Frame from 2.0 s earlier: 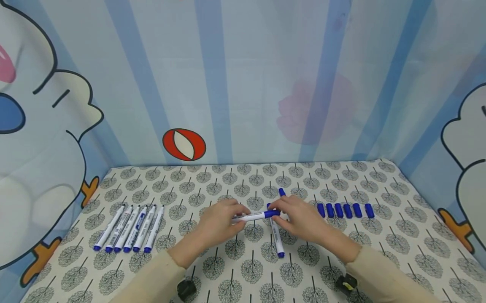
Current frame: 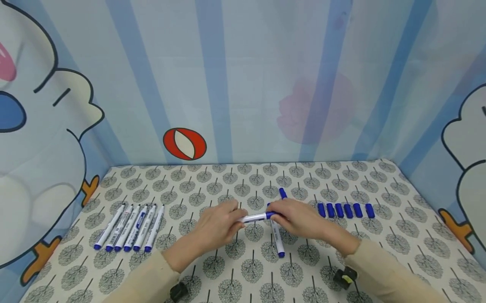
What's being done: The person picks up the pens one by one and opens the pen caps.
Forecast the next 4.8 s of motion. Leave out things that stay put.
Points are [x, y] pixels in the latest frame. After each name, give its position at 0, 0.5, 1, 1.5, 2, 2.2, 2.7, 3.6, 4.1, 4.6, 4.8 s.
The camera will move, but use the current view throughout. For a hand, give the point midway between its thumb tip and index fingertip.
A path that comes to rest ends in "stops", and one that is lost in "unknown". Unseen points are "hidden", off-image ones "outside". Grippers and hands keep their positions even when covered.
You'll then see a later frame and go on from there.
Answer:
white marker pen: [223, 215] [202, 212] [190, 208] [176, 207] [169, 212] [168, 215] [169, 219] stops
blue pen cap: [295, 206] [312, 198] [321, 197] [334, 192] [343, 191] [349, 189] [356, 189] [364, 191] [367, 194] [372, 198] [375, 198]

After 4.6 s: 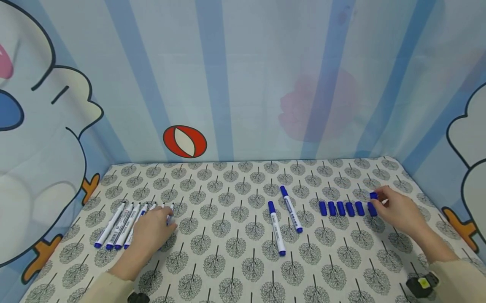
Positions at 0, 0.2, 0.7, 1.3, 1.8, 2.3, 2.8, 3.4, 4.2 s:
blue pen cap: [374, 196] [378, 196] [382, 201] [381, 204] [381, 206] [382, 208] stops
left hand: [180, 215] [184, 213] [201, 214] [216, 215] [228, 215] [240, 215] [252, 214] [261, 216] [273, 220]
right hand: [362, 194] [365, 194] [369, 199] [370, 201] [370, 202] [370, 199] [367, 192] [350, 187] [328, 189]

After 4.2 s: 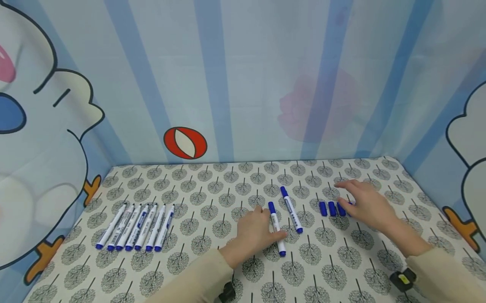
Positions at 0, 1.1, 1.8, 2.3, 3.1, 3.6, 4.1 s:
white marker pen: [277, 231] [269, 224] [261, 221] [255, 217] [250, 214] [255, 211] [256, 210]
left hand: [274, 221] [265, 223] [257, 219] [251, 214] [245, 211] [252, 208] [252, 207]
right hand: [328, 189] [308, 198] [303, 200] [296, 200] [279, 201] [271, 204] [270, 207]

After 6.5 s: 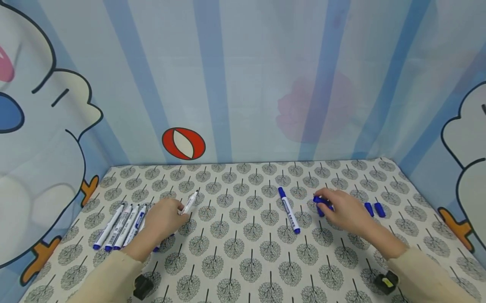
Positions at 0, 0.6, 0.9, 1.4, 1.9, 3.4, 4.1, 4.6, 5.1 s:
white marker pen: [188, 205] [179, 217] [179, 221] [177, 222] [175, 223] [173, 228] stops
blue pen cap: [320, 199] [327, 198] [327, 199] [328, 199] [332, 197] [354, 193] [370, 192] [383, 196] [389, 201]
left hand: [190, 209] [183, 220] [183, 222] [182, 218] [181, 215] [221, 208] [243, 204] [255, 203] [267, 203]
right hand: [310, 197] [316, 195] [316, 196] [318, 195] [321, 194] [344, 192] [358, 190] [368, 193] [377, 199]

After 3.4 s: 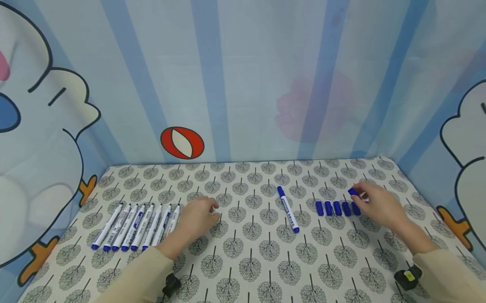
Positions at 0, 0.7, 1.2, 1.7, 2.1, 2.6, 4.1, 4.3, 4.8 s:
blue pen cap: [353, 192] [369, 191] [382, 195] [388, 199] [388, 203] [388, 204] hidden hidden hidden
white marker pen: [289, 215] [289, 215] [289, 215] [289, 215] [289, 215] [289, 215] [285, 214] [283, 213] [281, 204]
left hand: [220, 208] [242, 203] [254, 202] [266, 202] [274, 205] [278, 209] [283, 203] [280, 205] [272, 208]
right hand: [343, 191] [357, 189] [367, 192] [376, 198] [377, 200] [376, 201] [361, 182] [360, 183] [350, 184]

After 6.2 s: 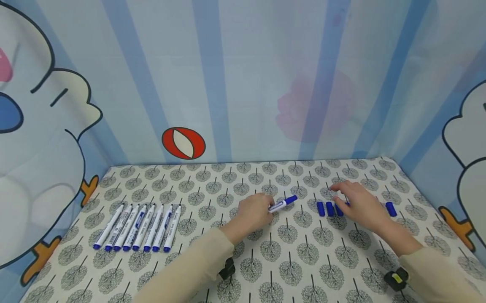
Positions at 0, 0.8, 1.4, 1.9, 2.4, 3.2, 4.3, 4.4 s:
white marker pen: [274, 208] [266, 214] [253, 217] [245, 218] [246, 218] [233, 212] [206, 206] [203, 205]
blue pen cap: [291, 199] [287, 208] [275, 214] [266, 215] [267, 217] [287, 211] [310, 203] [312, 203]
left hand: [268, 207] [259, 210] [248, 215] [241, 214] [241, 215] [228, 209] [205, 207] [203, 206]
right hand: [324, 191] [296, 201] [275, 211] [261, 211] [260, 213] [278, 209] [301, 201] [303, 200]

